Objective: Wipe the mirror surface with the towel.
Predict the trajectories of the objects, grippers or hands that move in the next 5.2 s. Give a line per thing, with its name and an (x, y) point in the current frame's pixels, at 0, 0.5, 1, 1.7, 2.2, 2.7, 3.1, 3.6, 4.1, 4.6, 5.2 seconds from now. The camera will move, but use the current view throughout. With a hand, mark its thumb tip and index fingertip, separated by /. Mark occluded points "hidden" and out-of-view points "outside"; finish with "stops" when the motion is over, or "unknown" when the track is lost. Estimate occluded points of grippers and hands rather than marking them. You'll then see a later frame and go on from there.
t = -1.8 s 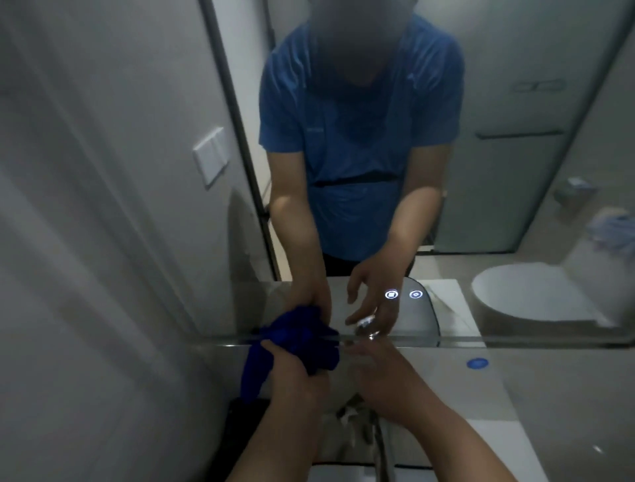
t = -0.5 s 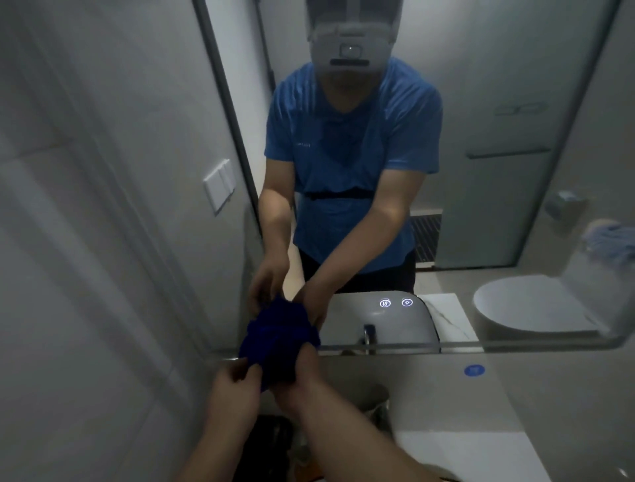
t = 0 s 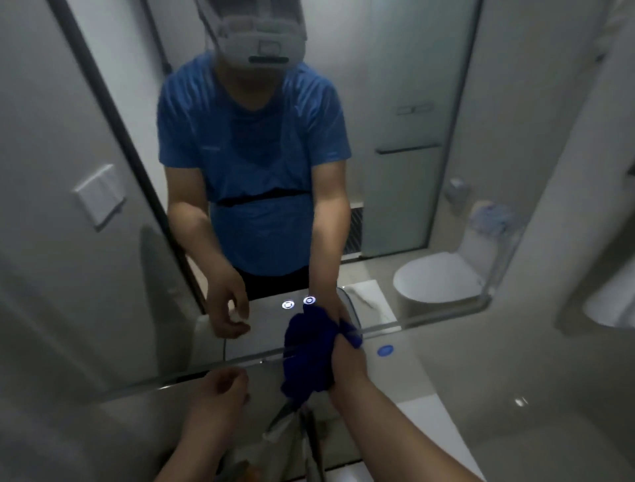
blue towel: (310, 365) (456, 329) (547, 210) (498, 306) (574, 178) (510, 319) (541, 250) (617, 64) (550, 237) outside (593, 123)
left hand: (239, 376)/(243, 376) (378, 342)/(388, 325) (395, 308)/(406, 289) (407, 327)/(401, 300) (420, 338)/(411, 308) (481, 202)/(467, 179) (446, 205)/(441, 128) (435, 211)/(430, 157) (447, 201)/(444, 155) (504, 38)/outside (546, 2)/outside
right hand: (325, 335)/(319, 342) (464, 311)/(461, 307) (512, 209)/(550, 183) (514, 274)/(500, 279) (566, 130)/(564, 140) (516, 278)/(513, 278) (549, 192)/(537, 204) outside (574, 173)/(558, 186) outside (628, 22)/(605, 61)

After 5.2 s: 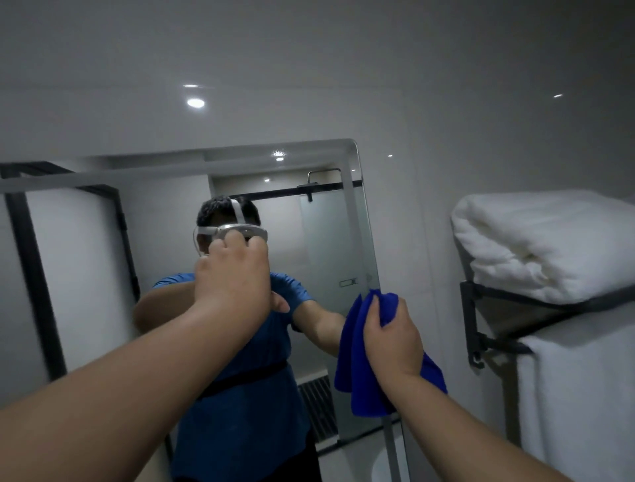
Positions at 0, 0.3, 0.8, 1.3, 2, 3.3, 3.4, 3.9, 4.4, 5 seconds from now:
blue towel: (382, 353) (356, 214) (363, 253) (402, 362) (302, 167) (100, 207) (119, 204) (7, 203) outside outside
left hand: (298, 305)/(256, 255) (296, 304)/(257, 257) (289, 305)/(255, 258) (244, 298)/(231, 277) (112, 255)/(63, 220) (64, 170)/(28, 114) (95, 173)/(96, 140) outside outside outside
right hand: (372, 293)/(377, 309) (337, 165)/(362, 165) (355, 193)/(366, 208) (393, 297)/(395, 322) (232, 124)/(263, 135) (15, 98)/(25, 133) (80, 92)/(79, 101) (3, 113)/(1, 122) (69, 169)/(83, 174) (65, 169)/(83, 171)

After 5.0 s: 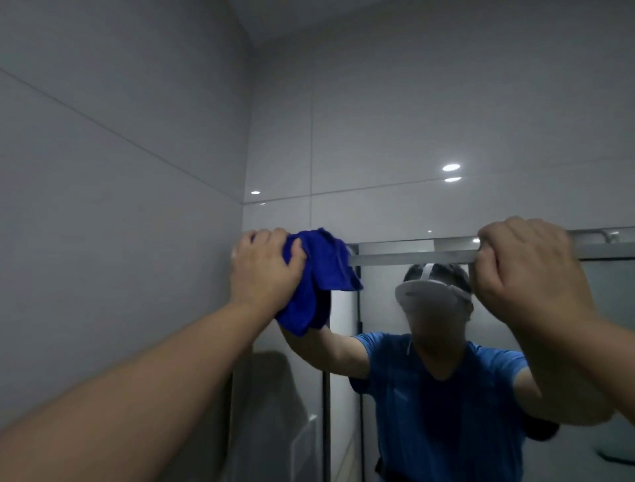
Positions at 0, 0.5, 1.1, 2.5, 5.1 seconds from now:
blue towel: (306, 276) (361, 282) outside outside outside
left hand: (292, 243)/(282, 249) (396, 263)/(338, 239) outside/(255, 454) outside outside
right hand: (490, 248)/(490, 248) (486, 243)/(489, 246) (380, 421)/(374, 399) outside outside

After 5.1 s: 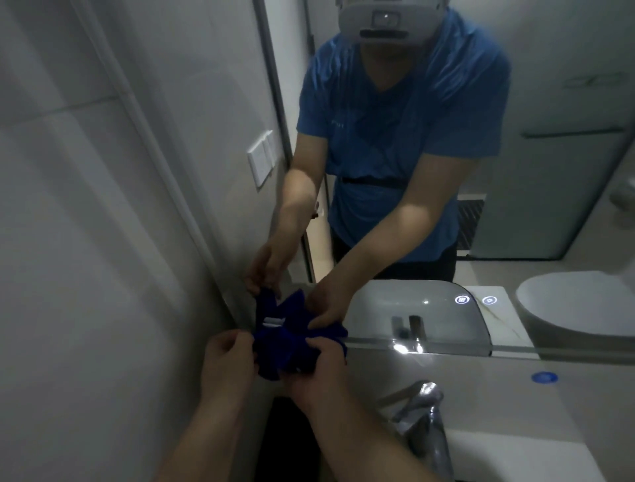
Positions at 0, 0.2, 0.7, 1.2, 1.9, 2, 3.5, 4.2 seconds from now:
blue towel: (296, 350) (347, 356) (346, 349) outside outside outside outside outside
left hand: (246, 345)/(257, 352) (273, 330)/(273, 323) (317, 339)/(325, 331) (461, 373)/(468, 365) (626, 346)/outside (615, 340)/outside unknown
right hand: (298, 343)/(299, 334) (358, 344)/(360, 337) (343, 338)/(344, 335) outside outside outside outside outside

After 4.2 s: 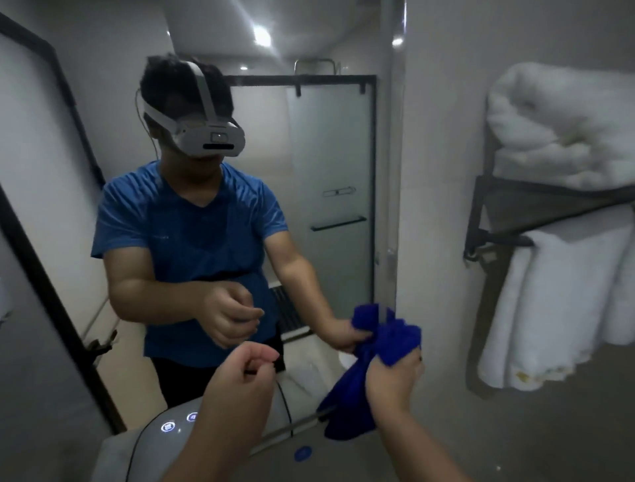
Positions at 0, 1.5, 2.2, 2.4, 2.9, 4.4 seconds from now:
blue towel: (382, 376) (361, 36) (279, 33) (183, 37) (185, 54) outside
left hand: (265, 371)/(277, 366) (231, 213)/(220, 205) outside outside outside outside
right hand: (379, 353)/(387, 342) (275, 54)/(290, 2) (182, 13)/outside outside (95, 36)/outside outside

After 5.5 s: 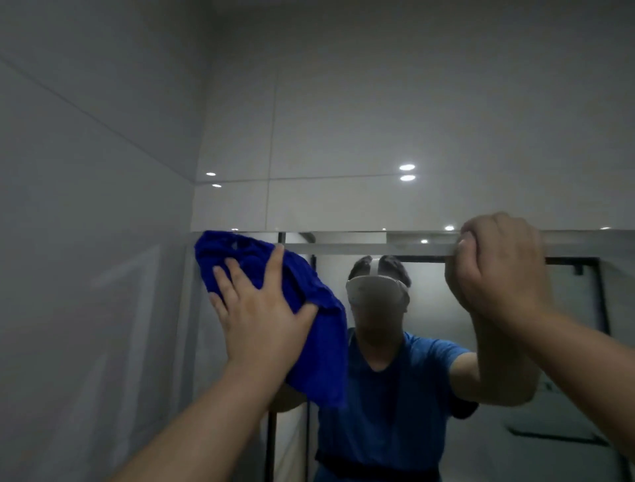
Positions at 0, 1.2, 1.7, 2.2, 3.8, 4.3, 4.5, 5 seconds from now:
blue towel: (280, 308) (284, 257) (372, 267) (329, 267) outside outside outside outside
left hand: (322, 297)/(276, 243) (330, 237)/(306, 210) (419, 255)/(396, 207) (383, 234)/(344, 208) outside unknown
right hand: (469, 237)/(469, 239) (471, 235)/(470, 240) (471, 243)/(468, 229) outside outside outside outside outside

